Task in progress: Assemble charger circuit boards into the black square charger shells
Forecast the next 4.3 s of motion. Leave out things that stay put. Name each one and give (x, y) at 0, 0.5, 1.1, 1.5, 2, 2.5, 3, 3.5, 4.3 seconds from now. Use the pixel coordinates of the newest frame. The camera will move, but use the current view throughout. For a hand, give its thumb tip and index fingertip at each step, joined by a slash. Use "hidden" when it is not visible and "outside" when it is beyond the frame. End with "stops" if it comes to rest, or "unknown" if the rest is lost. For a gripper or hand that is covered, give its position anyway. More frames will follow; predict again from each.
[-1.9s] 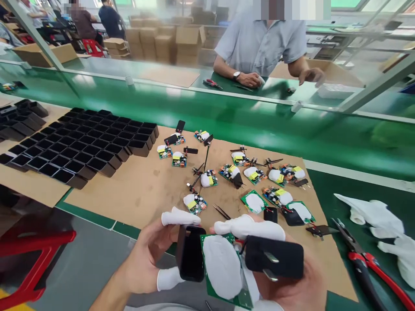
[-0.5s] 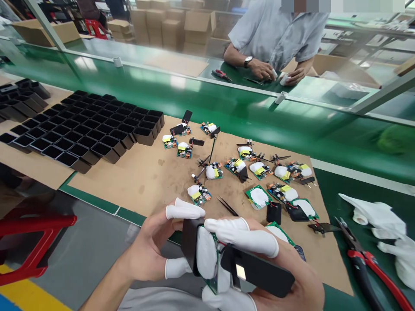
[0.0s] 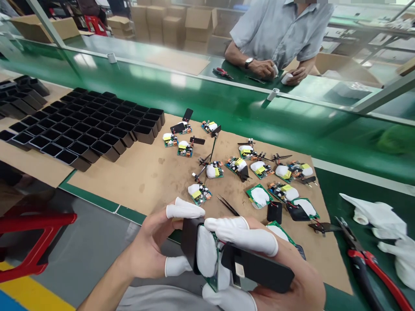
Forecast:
black square charger shell: (191, 244) (191, 244) (180, 235) (148, 206) (132, 194) (162, 199) (160, 203) (145, 207) (159, 214)
charger circuit board with black plug cap: (209, 254) (206, 249) (187, 238) (156, 205) (144, 184) hidden hidden hidden (173, 223)
black tweezers: (229, 206) (229, 206) (229, 206) (229, 206) (229, 206) (229, 206) (229, 206) (235, 216) (238, 222)
left hand: (194, 266)/(200, 217) (194, 263)/(200, 215) (186, 261)/(187, 213) (156, 227)/(152, 189) (141, 209)/(119, 180) (156, 216)/(152, 186) (154, 219)/(152, 194) (147, 219)/(147, 198) (153, 203)/(170, 202)
right hand: (200, 284)/(221, 232) (194, 276)/(210, 230) (172, 260)/(180, 215) (156, 222)/(161, 213) (147, 203)/(153, 199) (170, 204)/(161, 200) (170, 209)/(160, 205) (230, 210)/(235, 206) (164, 239)/(171, 201)

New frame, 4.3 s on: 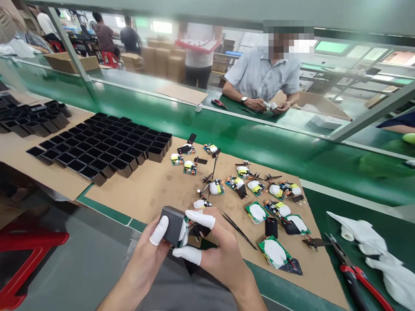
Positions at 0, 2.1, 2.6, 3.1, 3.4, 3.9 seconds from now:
black square charger shell: (172, 225) hidden (242, 203) (240, 199) (237, 199) (236, 198)
charger circuit board with black plug cap: (185, 232) hidden (276, 232) (264, 196) (256, 199) (252, 199)

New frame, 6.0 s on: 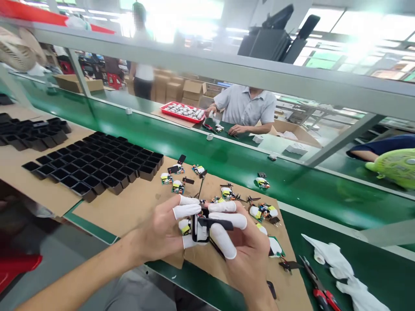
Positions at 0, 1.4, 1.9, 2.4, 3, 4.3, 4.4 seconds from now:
black square charger shell: (198, 228) hidden hidden hidden (141, 214) (199, 214) (198, 215)
charger circuit board with black plug cap: (203, 229) (162, 244) (158, 233) (159, 208) (155, 207) stops
charger circuit board with black plug cap: (261, 182) (261, 182) (261, 182) (261, 182) (203, 169) (218, 248) (217, 247)
right hand: (210, 223)/(209, 220) (155, 266)/(154, 242) (153, 239)/(158, 224) (151, 217)/(160, 210) (204, 157)/(210, 155) (206, 242)/(217, 203) (205, 241)/(216, 203)

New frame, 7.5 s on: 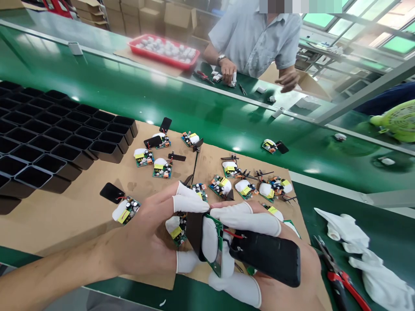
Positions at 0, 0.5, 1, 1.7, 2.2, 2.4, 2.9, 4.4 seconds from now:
black square charger shell: (195, 235) (193, 234) (194, 229) (182, 273) outside outside outside (122, 301)
charger circuit board with black plug cap: (213, 242) (204, 237) (201, 233) (196, 272) hidden hidden hidden hidden
black tweezers: hidden hidden hidden hidden (224, 259) (224, 259) (224, 259) outside
left hand: (198, 250)/(216, 212) (200, 253)/(219, 215) (205, 250)/(212, 213) (191, 292)/(196, 266) outside outside outside outside/(109, 288)
right hand: (201, 279)/(219, 221) (192, 263)/(203, 216) (187, 259)/(197, 213) (182, 296)/(213, 257) outside/(203, 306) outside/(175, 281) outside/(152, 283) outside

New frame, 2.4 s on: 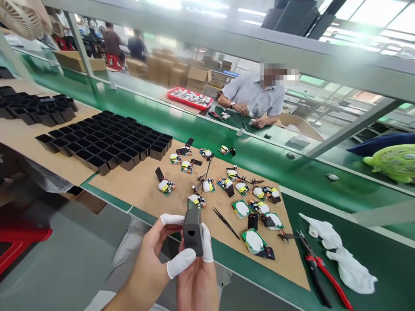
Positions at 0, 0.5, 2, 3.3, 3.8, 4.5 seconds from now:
black square charger shell: (193, 232) (182, 224) (174, 217) (171, 221) (171, 219) (176, 219)
black tweezers: (227, 224) (227, 224) (203, 229) (194, 240) (199, 235) (227, 219)
left hand: (192, 247)/(182, 221) (190, 236)/(171, 216) (180, 227)/(168, 210) (171, 228)/(163, 214) (174, 227)/(165, 211) (181, 226)/(172, 209)
right hand: (209, 231)/(198, 223) (188, 225)/(185, 222) (202, 229)/(197, 227) (193, 239)/(183, 252) (198, 236)/(186, 224) (225, 216)/(225, 224)

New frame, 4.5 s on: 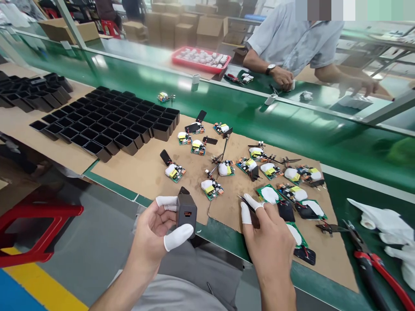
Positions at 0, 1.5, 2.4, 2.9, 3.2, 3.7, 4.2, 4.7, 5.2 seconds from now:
black square charger shell: (186, 214) (189, 209) (192, 201) (191, 202) (192, 201) (190, 202) (189, 202) (188, 199) (188, 198)
left hand: (193, 225)/(182, 202) (188, 217)/(181, 205) (187, 208)/(183, 197) (188, 209)/(183, 195) (189, 208)/(183, 195) (190, 208)/(185, 194) (192, 210)/(186, 192) (190, 209)/(186, 195) (184, 212)/(185, 197)
right hand: (248, 207)/(247, 215) (202, 227)/(201, 207) (193, 208)/(191, 195) (193, 209)/(192, 203) (195, 211)/(189, 202) (191, 184)/(192, 183) (203, 214)/(195, 211) (197, 213)/(186, 209) (194, 209)/(185, 206)

